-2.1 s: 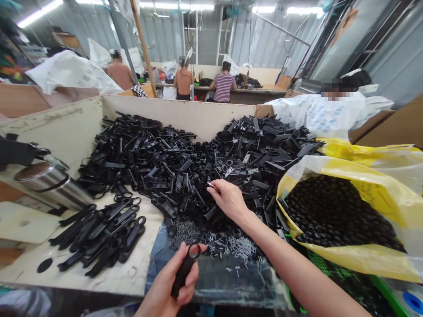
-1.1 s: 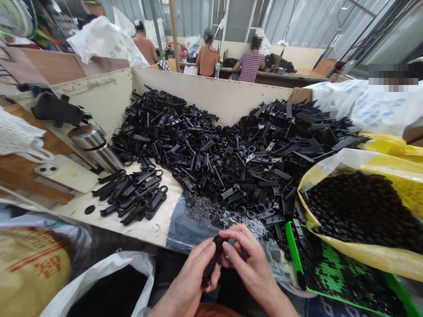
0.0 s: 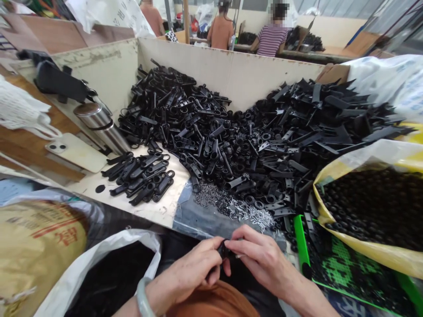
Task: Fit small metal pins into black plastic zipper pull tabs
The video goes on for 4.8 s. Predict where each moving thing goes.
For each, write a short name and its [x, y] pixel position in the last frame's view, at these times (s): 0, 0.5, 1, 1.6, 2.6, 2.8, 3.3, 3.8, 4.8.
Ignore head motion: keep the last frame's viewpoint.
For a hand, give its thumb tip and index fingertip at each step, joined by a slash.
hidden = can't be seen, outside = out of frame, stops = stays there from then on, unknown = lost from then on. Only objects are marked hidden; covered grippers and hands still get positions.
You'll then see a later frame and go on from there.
black plastic pull tab with ring end: [223, 251] [220, 257] [223, 237] [211, 248] [187, 217] [206, 208] [207, 206] [188, 220] [200, 222]
thin metal rod tool: hidden hidden [240, 226] [228, 226] [230, 205] [230, 201] [223, 211] [219, 211] hidden
small black plastic ring insert: [225, 247] hidden hidden [215, 239] [192, 211] [209, 205] [210, 203] [192, 213] [202, 215]
left hand: [218, 263]/[228, 268] [232, 264]/[236, 261] [214, 247]/[224, 228] [220, 250]/[215, 237] [198, 218]/[196, 218] [202, 210]/[204, 211] [204, 207]/[207, 209] [204, 217]/[200, 224] [218, 219]/[211, 227]
right hand: [238, 247]/[222, 247] [234, 255]/[221, 255] [227, 235]/[222, 227] [219, 232]/[208, 231] [266, 206]/[260, 201] [233, 200]/[230, 202] [226, 212]/[223, 214] [224, 211]/[223, 218] [219, 221]/[216, 222]

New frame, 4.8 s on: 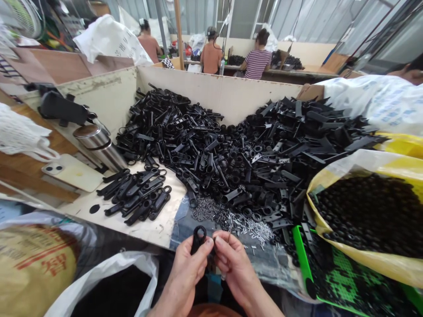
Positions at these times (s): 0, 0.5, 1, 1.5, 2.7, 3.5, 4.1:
black plastic pull tab with ring end: [198, 240] [199, 239] [206, 240] [212, 255] [208, 253] [210, 249] [208, 248]
small black plastic ring insert: [200, 232] [201, 231] [207, 233] [215, 240] [211, 245] stops
left hand: [215, 236]/[209, 244] [216, 237]/[210, 244] [220, 237]/[206, 248] [224, 258]/[222, 250] [212, 253]/[213, 261] [213, 249]/[215, 258] [215, 248]/[214, 255]
right hand: [217, 238]/[215, 239] [218, 237]/[215, 240] [224, 244]/[220, 244] [230, 246]/[228, 247] [221, 256]/[211, 257] [225, 257]/[214, 256] [224, 259]/[211, 255]

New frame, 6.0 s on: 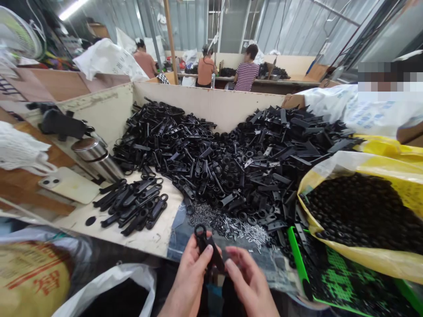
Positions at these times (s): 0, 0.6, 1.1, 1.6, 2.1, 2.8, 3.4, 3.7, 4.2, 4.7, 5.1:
black plastic pull tab with ring end: [204, 244] [211, 246] [213, 247] [217, 253] [226, 263] [231, 261] [230, 263] [229, 263] [224, 258] [146, 221] [152, 218]
thin metal rod tool: hidden hidden hidden hidden hidden hidden [256, 256] [245, 253] [238, 246] [216, 224] [204, 211]
flat black plastic cover strip: [217, 259] [219, 265] [220, 265] [218, 272] [219, 274] [224, 268] [223, 271] [222, 269] hidden hidden hidden
small black plastic ring insert: [200, 232] [208, 232] [209, 234] [217, 240] [232, 255] [241, 249] [237, 256] [235, 257] [228, 250] hidden hidden
left hand: [215, 242]/[211, 232] [216, 244]/[217, 236] [217, 245]/[219, 238] [223, 256]/[224, 251] [232, 270]/[232, 266] [230, 272]/[230, 265] [223, 276]/[226, 281] [221, 276]/[223, 262] [219, 268]/[219, 263] [154, 215]/[152, 205] [156, 211]/[162, 195]
right hand: [226, 262]/[222, 256] [223, 273]/[216, 257] [223, 273]/[217, 254] [226, 256]/[224, 243] [225, 259]/[225, 263] [233, 249]/[232, 255] [229, 258]/[229, 264] [228, 259]/[221, 257] [222, 257]/[217, 255] [218, 241]/[212, 241] [188, 208]/[193, 207]

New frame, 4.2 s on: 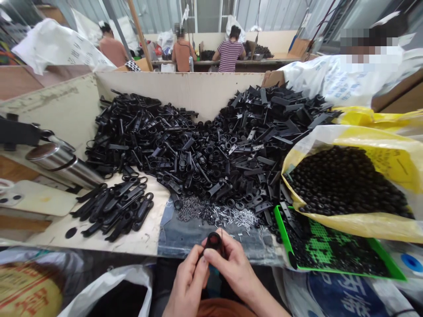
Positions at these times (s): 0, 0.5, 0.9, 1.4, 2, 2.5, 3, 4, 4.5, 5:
black plastic pull tab with ring end: [211, 248] [126, 226] [133, 222] [141, 217] [150, 213] stops
black plastic pull tab with ring end: [173, 186] [173, 186] [173, 186] [171, 197] [196, 225] [192, 234] [192, 252] [200, 254] [200, 265] [200, 276]
thin metal rod tool: [222, 235] [201, 217] [188, 205] [176, 194] [204, 229] [215, 164] hidden hidden hidden [225, 294]
left hand: [206, 259]/[208, 253] [133, 219]/[131, 209] [139, 213]/[143, 196] [147, 210]/[150, 195] [193, 223]/[200, 217] [194, 222]/[195, 219] [194, 241]/[197, 236] [200, 266]/[198, 243] [207, 272]/[206, 251] [208, 278]/[214, 273]
right hand: [206, 249]/[203, 247] [203, 233]/[199, 234] [173, 205]/[179, 203] [181, 201]/[181, 205] [209, 219]/[210, 227] [214, 165]/[216, 168] [221, 185]/[220, 182] [209, 252]/[201, 242] [213, 264]/[201, 257] [215, 275]/[202, 270]

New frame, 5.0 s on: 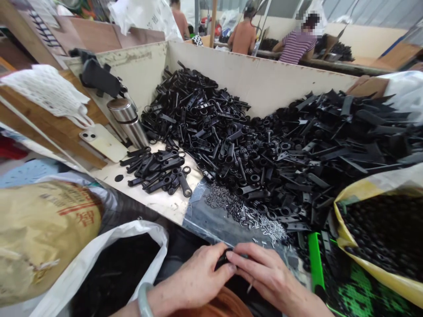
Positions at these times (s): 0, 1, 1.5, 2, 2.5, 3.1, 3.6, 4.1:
black plastic pull tab with ring end: [184, 185] [184, 185] [184, 185] [184, 185] [172, 183] [180, 178] stops
black plastic pull tab with ring end: [223, 259] [225, 250] [227, 253] [174, 221] [164, 223] [209, 230] [213, 243] [210, 249]
left hand: [232, 265]/[235, 262] [229, 255]/[224, 239] [230, 263]/[233, 248] [183, 220]/[186, 216] [168, 204]/[177, 210] [212, 237]/[214, 221] [227, 247]/[220, 240] [220, 253]/[216, 251]
right hand: [241, 266]/[228, 255] [237, 250]/[228, 244] [238, 258]/[233, 240] [192, 203]/[193, 194] [178, 175]/[172, 168] [218, 222]/[212, 224] [222, 235]/[216, 226] [217, 246]/[211, 237]

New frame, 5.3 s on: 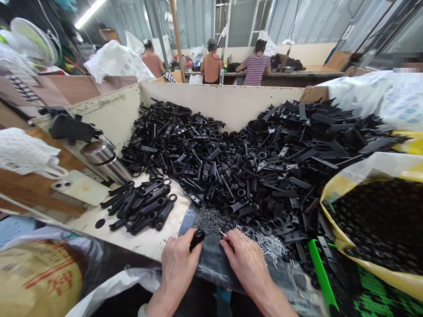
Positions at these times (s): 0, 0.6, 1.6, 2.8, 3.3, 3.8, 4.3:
black plastic pull tab with ring end: [196, 240] [188, 249] [191, 243] [193, 258] [197, 264] [203, 267] [209, 267]
left hand: [195, 238]/[199, 235] [190, 248]/[194, 251] [202, 238]/[201, 245] [212, 254]/[210, 261] [216, 261]/[214, 270] [219, 261]/[217, 267] [222, 265]/[222, 271]
right hand: [225, 240]/[226, 247] [218, 245]/[216, 249] [210, 242]/[210, 248] [220, 256]/[219, 265] [221, 263]/[219, 272] [225, 268]/[218, 266] [228, 271]/[224, 268]

